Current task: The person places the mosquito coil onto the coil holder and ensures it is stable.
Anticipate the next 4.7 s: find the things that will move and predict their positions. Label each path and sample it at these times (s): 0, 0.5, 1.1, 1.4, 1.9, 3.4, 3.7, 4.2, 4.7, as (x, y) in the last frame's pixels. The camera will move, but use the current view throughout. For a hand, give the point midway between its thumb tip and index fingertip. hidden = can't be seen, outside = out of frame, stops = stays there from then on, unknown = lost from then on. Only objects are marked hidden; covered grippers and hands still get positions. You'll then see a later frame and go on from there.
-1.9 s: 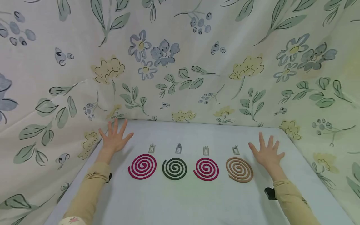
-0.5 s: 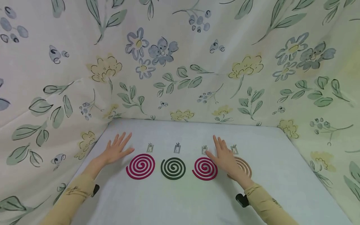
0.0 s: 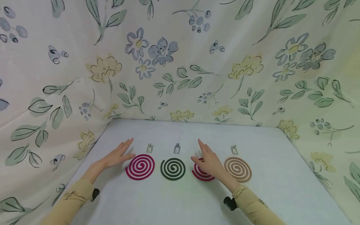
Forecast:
magenta spiral mosquito coil: (141, 167) (141, 167) (141, 167) (141, 167) (141, 167) (142, 167) (142, 167) (143, 164) (145, 160)
left hand: (132, 147) (134, 155) (134, 159) (134, 160) (132, 164) (133, 167) (134, 167) (135, 165) (136, 161)
right hand: (195, 149) (181, 156) (166, 161) (159, 162) (152, 167) (150, 170) (151, 170) (153, 166) (154, 162)

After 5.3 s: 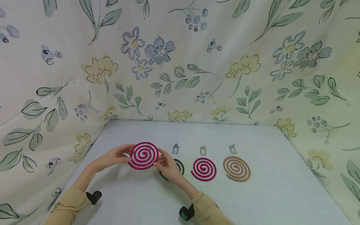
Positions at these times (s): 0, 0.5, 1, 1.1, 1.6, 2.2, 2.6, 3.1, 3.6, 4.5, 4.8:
magenta spiral mosquito coil: (144, 156) (144, 148) (145, 143) (146, 142) (147, 138) (147, 136) (148, 138) (149, 140) (150, 142) stops
left hand: (133, 153) (130, 145) (131, 140) (132, 140) (133, 137) (133, 135) (134, 137) (137, 141) (138, 142) (138, 146) (137, 146)
right hand: (155, 157) (157, 150) (158, 145) (158, 144) (159, 142) (158, 140) (158, 141) (160, 143) (160, 144) stops

